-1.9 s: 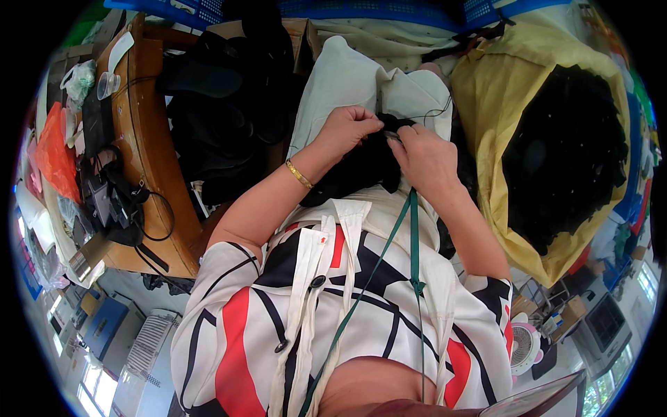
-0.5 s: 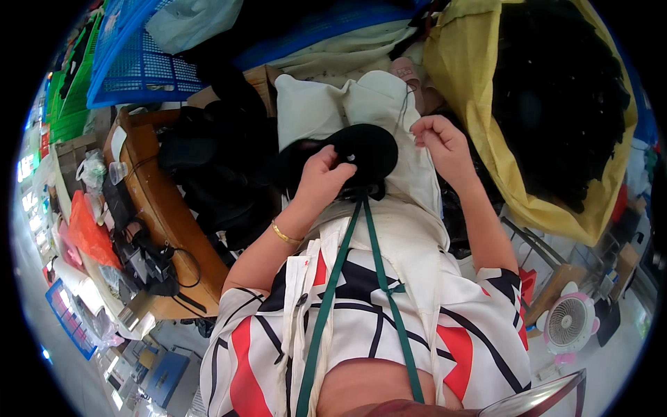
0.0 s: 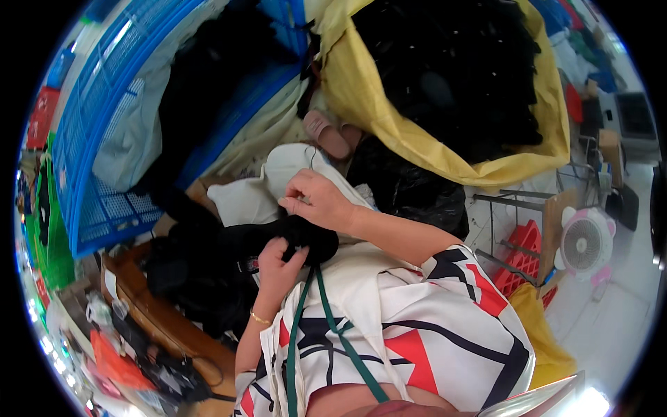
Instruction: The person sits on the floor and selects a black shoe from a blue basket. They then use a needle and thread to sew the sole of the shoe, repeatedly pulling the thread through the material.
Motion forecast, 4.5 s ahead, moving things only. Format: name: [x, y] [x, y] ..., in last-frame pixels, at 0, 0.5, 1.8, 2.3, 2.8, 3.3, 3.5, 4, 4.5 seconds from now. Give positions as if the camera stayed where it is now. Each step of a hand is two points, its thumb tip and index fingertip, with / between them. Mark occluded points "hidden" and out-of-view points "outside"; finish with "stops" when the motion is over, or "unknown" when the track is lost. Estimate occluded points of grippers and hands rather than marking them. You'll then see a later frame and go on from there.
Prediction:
black cloth shoe: [287, 245] [374, 90] hidden hidden hidden hidden hidden hidden hidden
needle with black thread: [298, 194] hidden [294, 209] [292, 209] [279, 210] [300, 228] [300, 209] [305, 215] [299, 236]
small black bow with bead: hidden hidden [283, 228] [280, 226] [281, 225] [286, 235] [286, 241] [297, 236] [298, 245]
left hand: [306, 250]/[293, 252] [283, 218]/[278, 207] [272, 237]/[273, 236] [284, 234]/[287, 229] [282, 232]/[285, 228] [284, 244]/[277, 234] [286, 249]/[279, 239] [291, 242]/[287, 229] [291, 251]/[286, 241]
right hand: [287, 206]/[295, 198] [411, 122]/[407, 122] [287, 224]/[298, 226] [289, 217]/[304, 218] [282, 211]/[283, 211] [295, 212]/[291, 212] [303, 211]/[300, 207] [309, 212]/[306, 213] [312, 231]/[303, 232]

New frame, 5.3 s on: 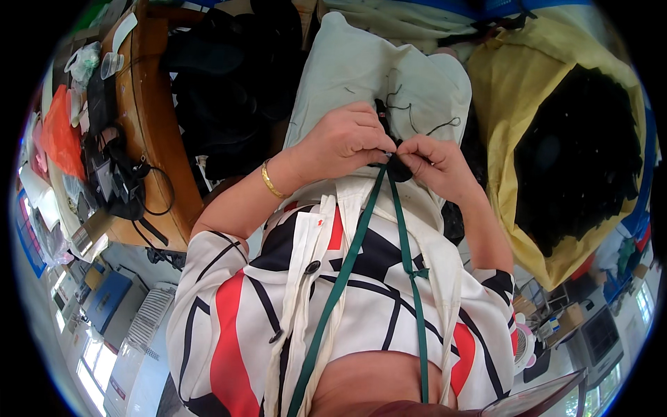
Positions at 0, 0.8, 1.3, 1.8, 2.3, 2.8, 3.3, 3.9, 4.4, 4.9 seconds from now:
black cloth shoe: [203, 50] [203, 50] [203, 50] [203, 50] [203, 50] [205, 50] [343, 130] [338, 105] stops
needle with black thread: [394, 153] [394, 134] [456, 128] [574, 160] [398, 108] [410, 110] [440, 118] [364, 111] [363, 114] [359, 114]
small black bow with bead: [393, 162] [383, 132] [399, 132] [366, 119] [402, 110] [415, 111] [447, 115] hidden hidden hidden
left hand: [380, 161]/[393, 149] [387, 146]/[388, 134] [388, 133]/[392, 125] [359, 125]/[358, 121] [255, 57]/[236, 52] [182, 45]/[185, 45] [347, 159]/[333, 142] [357, 118]/[358, 115] [346, 106]/[350, 103] [347, 108]/[349, 104]
right hand: [404, 158]/[400, 155] [396, 145]/[404, 143] [466, 118]/[457, 126] [584, 170]/[585, 171] [398, 116]/[396, 110] [409, 118]/[406, 114] [447, 117]/[441, 112] [363, 132]/[364, 128] [370, 124]/[368, 122] [369, 125]/[365, 122]

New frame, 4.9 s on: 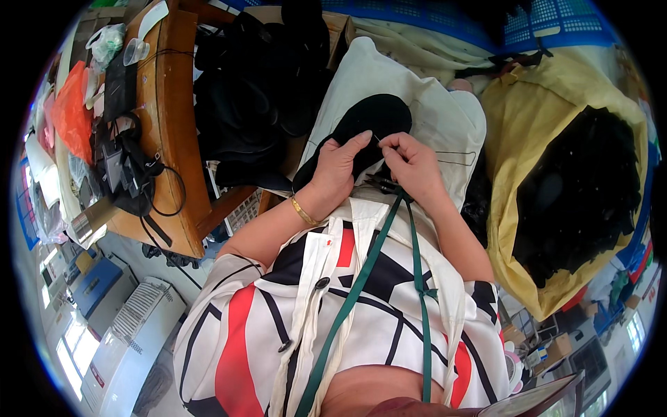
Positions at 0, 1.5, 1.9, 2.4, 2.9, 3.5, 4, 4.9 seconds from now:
black cloth shoe: [356, 131] [354, 146] [389, 102] [409, 132] [402, 133] [398, 125] stops
needle with black thread: [378, 141] [410, 113] [576, 171] [573, 228] [548, 196] [413, 171] [414, 170] [415, 178]
left hand: [369, 134]/[370, 130] [387, 158]/[389, 160] [401, 132]/[389, 119] [409, 181]/[416, 169] [406, 167]/[403, 162] unknown
right hand: [387, 152]/[383, 149] [421, 107]/[417, 112] [590, 182]/[589, 185] [585, 230]/[581, 230] [560, 199]/[560, 196] [422, 182]/[419, 175] [423, 182]/[420, 174] [418, 181]/[421, 162]

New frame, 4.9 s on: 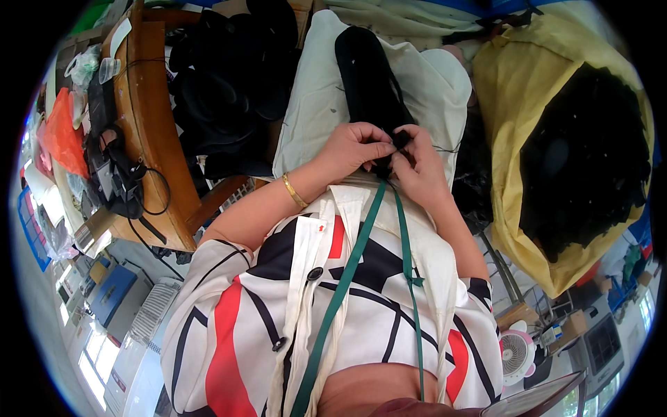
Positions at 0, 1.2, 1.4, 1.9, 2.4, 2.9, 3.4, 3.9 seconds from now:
black cloth shoe: [371, 94] [372, 104] [373, 108] stops
needle with black thread: [395, 150] [375, 127] [430, 149] [603, 239] [422, 140] [377, 150] [373, 148] [397, 125]
small black bow with bead: [395, 144] [370, 135] [371, 144] [370, 152] stops
left hand: [392, 146]/[391, 145] [369, 143]/[372, 137] [370, 150]/[372, 141] [366, 156]/[370, 149] [353, 165]/[367, 158] [355, 166]/[366, 157] [356, 166]/[366, 157] [360, 164]/[364, 156]
right hand: [398, 153]/[400, 132] [379, 123]/[384, 122] [450, 122]/[441, 128] [613, 248]/[611, 248] [426, 145]/[421, 139] [390, 159]/[385, 151] [381, 150]/[382, 142] [400, 127]/[398, 124]

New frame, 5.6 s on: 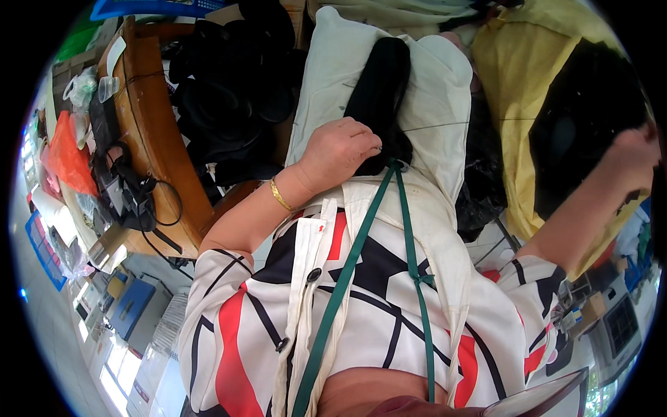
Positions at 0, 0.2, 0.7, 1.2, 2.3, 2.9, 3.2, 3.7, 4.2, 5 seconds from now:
needle with black thread: hidden [589, 70] [429, 102] [383, 146] [397, 132] [387, 128] [370, 114] [371, 128] [397, 81] [394, 100]
left hand: [373, 151]/[376, 144] [371, 152]/[373, 146] [370, 147]/[369, 137] [367, 151]/[367, 142] [387, 145]/[382, 138] [382, 151]/[377, 150] [373, 154]/[375, 150] [370, 155]/[376, 147] [375, 151]/[377, 141] [368, 145]/[374, 138]

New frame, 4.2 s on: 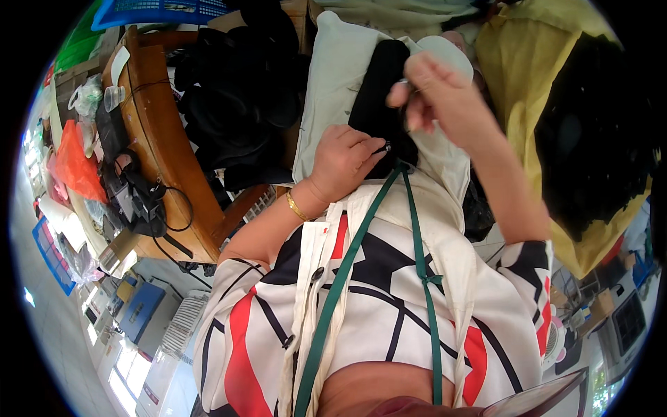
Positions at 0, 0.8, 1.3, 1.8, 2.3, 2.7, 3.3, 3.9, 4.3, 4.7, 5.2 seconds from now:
black cloth shoe: [378, 106] [384, 106] [385, 107] [382, 106] [332, 69] [360, 106] [359, 104] [356, 101] [361, 103] stops
needle with black thread: [398, 85] [397, 104] [402, 92] [413, 79] [502, 83] [495, 97] [355, 77] [371, 80] [395, 46] [378, 65] [431, 83]
small black bow with bead: [387, 147] [382, 147] [383, 146] [389, 143] [312, 98] [341, 71] [346, 81] [342, 82] [341, 78] [336, 85] [341, 88]
left hand: [379, 154]/[381, 145] [373, 149]/[378, 142] [375, 148]/[378, 141] [375, 150]/[362, 128] [276, 85]/[279, 67] [320, 42]/[312, 37] [343, 91]/[329, 87] [340, 88]/[326, 84] [333, 76]/[331, 85] [327, 82]/[324, 90] [331, 90]/[322, 86]
right hand: [413, 63]/[407, 78] [412, 134]/[403, 115] [405, 110]/[411, 112] [411, 84]/[416, 89] [509, 84]/[509, 83] [490, 108]/[491, 104] [357, 81]/[352, 70] [365, 101]/[376, 91] [392, 40]/[398, 51] [407, 38]/[413, 64] [446, 77]/[441, 90]

